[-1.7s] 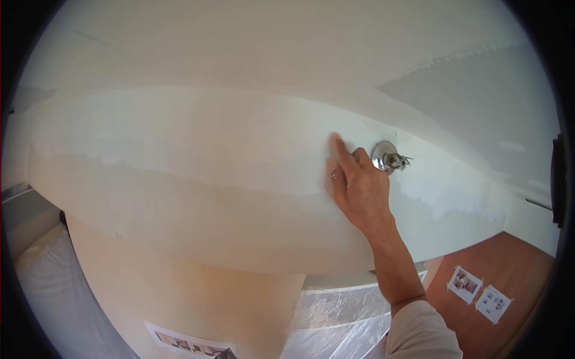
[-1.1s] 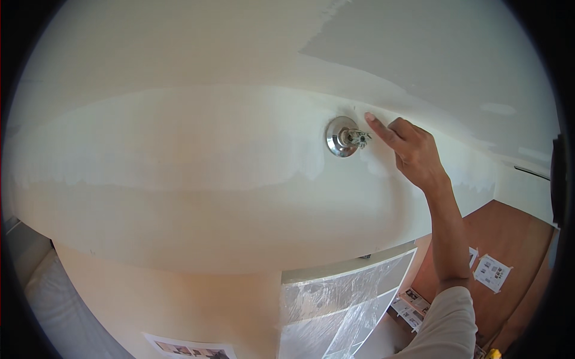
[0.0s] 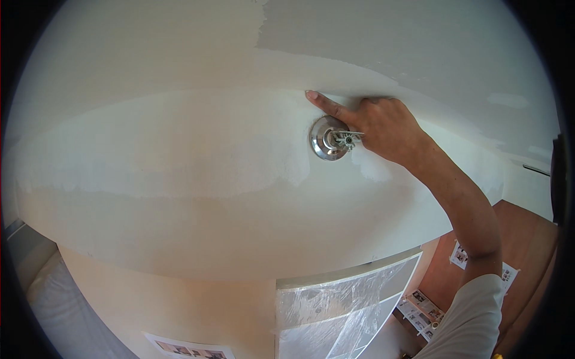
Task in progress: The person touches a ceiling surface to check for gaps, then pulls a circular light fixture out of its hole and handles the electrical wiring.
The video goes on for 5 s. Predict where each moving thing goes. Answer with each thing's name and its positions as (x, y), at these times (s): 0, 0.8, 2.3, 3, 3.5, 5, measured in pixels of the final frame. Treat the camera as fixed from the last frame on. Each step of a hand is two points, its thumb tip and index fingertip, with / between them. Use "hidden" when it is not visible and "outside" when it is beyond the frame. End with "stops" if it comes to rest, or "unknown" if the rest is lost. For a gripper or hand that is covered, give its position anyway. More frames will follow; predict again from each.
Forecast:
right hand: (356, 115)/(313, 92) (393, 134)/(356, 106) (366, 123)/(322, 101) (413, 176)/(399, 146) (376, 141)/(345, 111) (300, 356)/(287, 340)

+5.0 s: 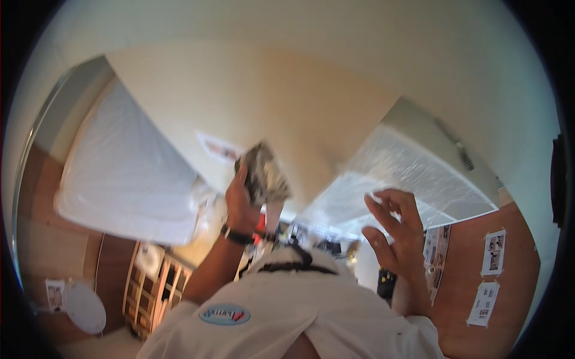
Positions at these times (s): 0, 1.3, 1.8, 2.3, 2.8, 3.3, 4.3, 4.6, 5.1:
wide metal scraper with putty: (265, 176) (265, 188) hidden hidden hidden hidden hidden hidden hidden
left hand: (244, 166)/(255, 159) (243, 178)/(254, 179) (259, 199)/(252, 183) (257, 200)/(251, 184) stops
right hand: (365, 229)/(367, 199) (364, 215)/(355, 197) unknown

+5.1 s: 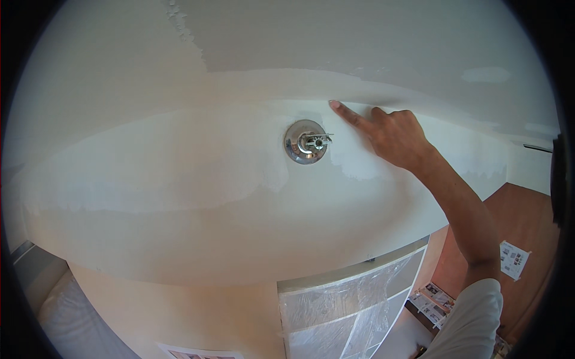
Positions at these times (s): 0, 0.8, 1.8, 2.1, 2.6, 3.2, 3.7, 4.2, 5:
right hand: (372, 125)/(336, 102) (359, 129)/(321, 103) (365, 142)/(333, 105) (399, 144)/(377, 107) (353, 146)/(322, 108) (409, 146)/(385, 109) (361, 141)/(323, 103) (394, 138)/(364, 105) (407, 158)/(410, 133)

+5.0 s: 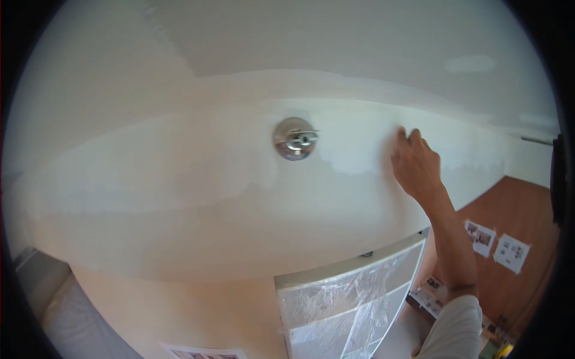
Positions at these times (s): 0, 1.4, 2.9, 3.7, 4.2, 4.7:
right hand: (399, 152)/(401, 127) (235, 135)/(288, 108) (223, 142)/(276, 111) (201, 155)/(240, 116) (206, 138)/(246, 107) (181, 185)/(173, 160)

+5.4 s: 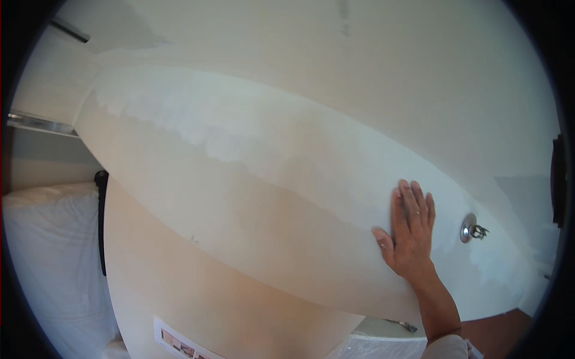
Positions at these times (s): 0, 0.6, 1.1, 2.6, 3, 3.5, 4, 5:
left hand: outside outside outside (248, 358)/(253, 353) (279, 344)/(282, 341) (285, 337)/(289, 336) (277, 338)/(283, 338) (272, 336)/(282, 337)
right hand: (382, 230)/(401, 194) (327, 223)/(346, 167) (265, 181)/(273, 126) (382, 225)/(399, 195) (445, 296)/(456, 283) (507, 251)/(511, 250) (488, 238)/(500, 235) (500, 249)/(524, 237)

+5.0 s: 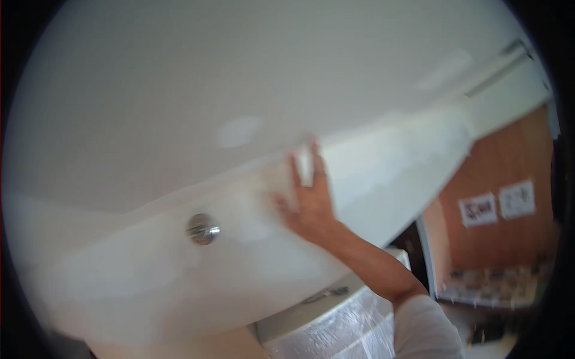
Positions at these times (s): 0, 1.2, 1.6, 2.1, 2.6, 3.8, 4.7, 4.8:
right hand: (279, 193)/(293, 149) (286, 219)/(281, 188) (205, 358)/(205, 352) outside outside outside unknown

